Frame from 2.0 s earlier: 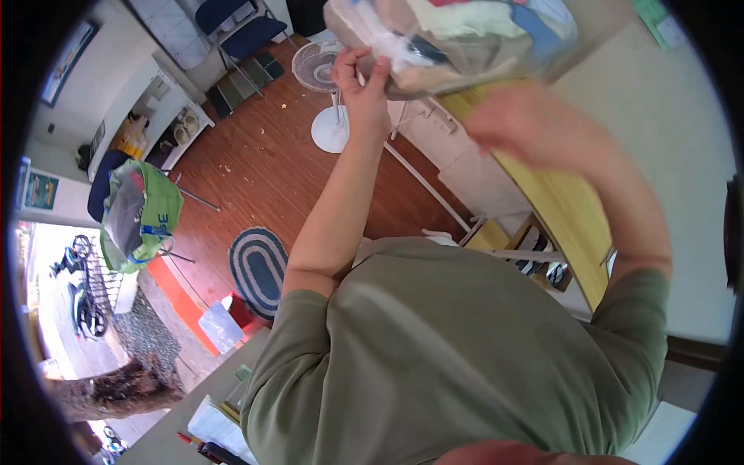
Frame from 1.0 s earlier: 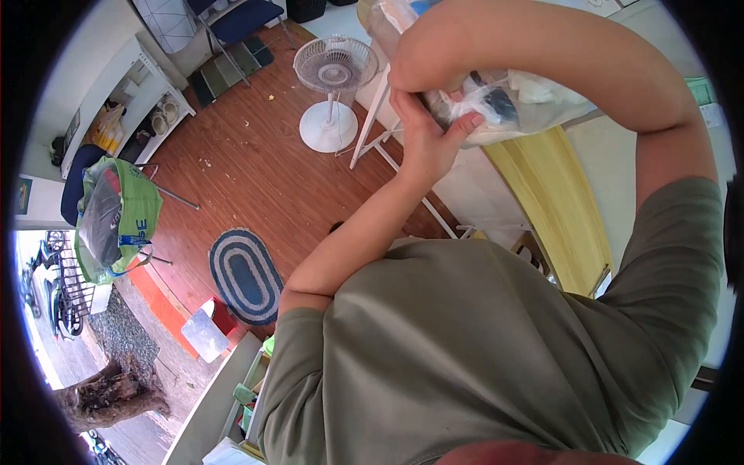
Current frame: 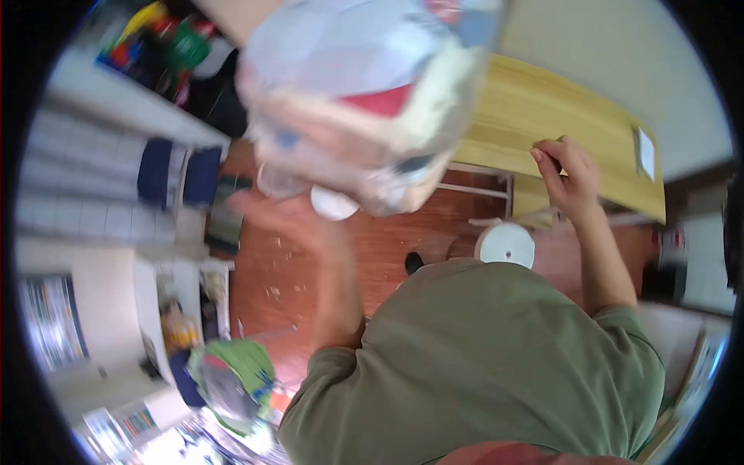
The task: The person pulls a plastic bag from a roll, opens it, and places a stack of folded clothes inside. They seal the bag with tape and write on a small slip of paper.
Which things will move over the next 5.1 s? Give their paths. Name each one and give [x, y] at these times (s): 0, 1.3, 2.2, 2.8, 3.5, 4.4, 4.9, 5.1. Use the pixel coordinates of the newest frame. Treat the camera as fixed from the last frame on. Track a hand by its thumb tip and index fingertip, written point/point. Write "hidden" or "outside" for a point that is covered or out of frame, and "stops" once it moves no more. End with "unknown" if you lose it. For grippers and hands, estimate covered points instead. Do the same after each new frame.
small white paper slip: hidden hidden [567, 299] [558, 129] [561, 132] stops
black pen: [636, 151] [636, 151] [636, 148] [636, 146] [597, 133] [600, 140] [606, 137] [610, 122]
left hand: [294, 189]/[252, 182] [591, 177]/[594, 153] [608, 255]/[610, 248] [571, 122]/[556, 122] [571, 174]/[572, 146] [571, 168]/[567, 140] [565, 159]/[565, 140] [564, 157]/[565, 140]
right hand: [535, 162]/[542, 159] [449, 443]/[447, 445] [579, 324]/[579, 322] [635, 163]/[637, 168] [579, 119]/[576, 115] [576, 115]/[575, 118] [577, 112]/[577, 121] [578, 109]/[581, 129]

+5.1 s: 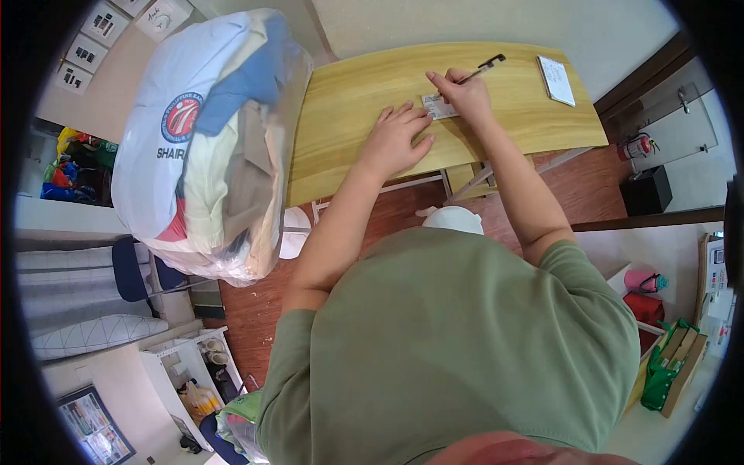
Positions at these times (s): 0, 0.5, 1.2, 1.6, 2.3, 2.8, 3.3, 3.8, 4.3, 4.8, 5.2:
right hand: [430, 77]/[446, 96] [433, 83]/[443, 95] [434, 85]/[442, 94] [434, 85]/[443, 94] [438, 83]/[447, 93] [439, 82]/[447, 92] [442, 82]/[448, 91] [442, 84]/[452, 94] [446, 82]/[454, 93] stops

